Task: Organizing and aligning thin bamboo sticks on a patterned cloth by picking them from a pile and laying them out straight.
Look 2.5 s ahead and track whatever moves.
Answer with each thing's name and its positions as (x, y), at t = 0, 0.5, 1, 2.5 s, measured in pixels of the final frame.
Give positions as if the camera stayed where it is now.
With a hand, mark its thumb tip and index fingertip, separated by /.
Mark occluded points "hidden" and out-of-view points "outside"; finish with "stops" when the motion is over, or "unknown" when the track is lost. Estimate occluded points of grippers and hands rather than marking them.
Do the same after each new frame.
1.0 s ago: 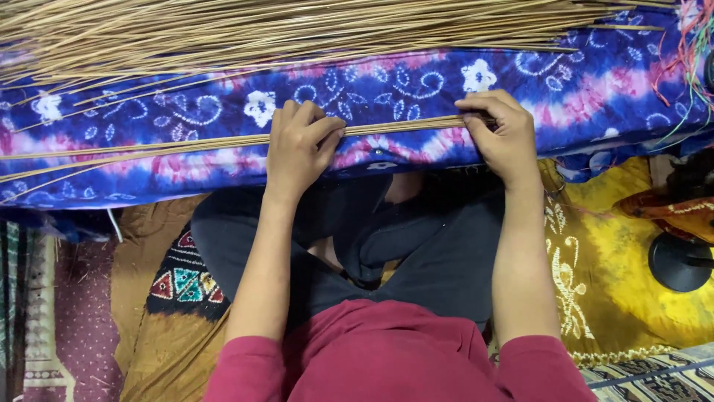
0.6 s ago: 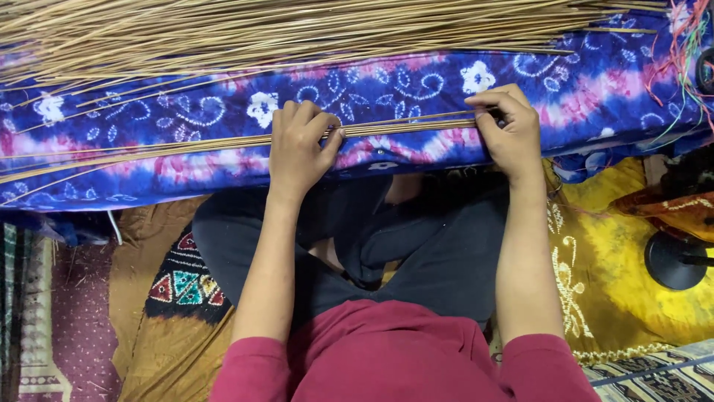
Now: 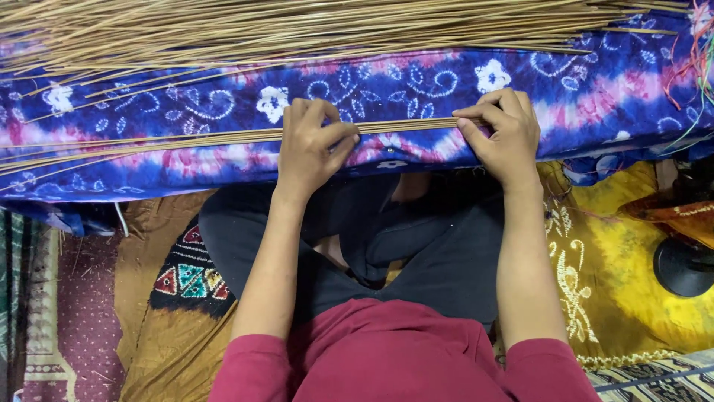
left hand: (357, 135)/(353, 135) (352, 132)/(345, 137) (205, 137)/(205, 139) (341, 129)/(329, 134)
right hand: (458, 121)/(458, 115) (457, 122)/(458, 117) (457, 119)/(459, 115) (453, 136)/(461, 123)

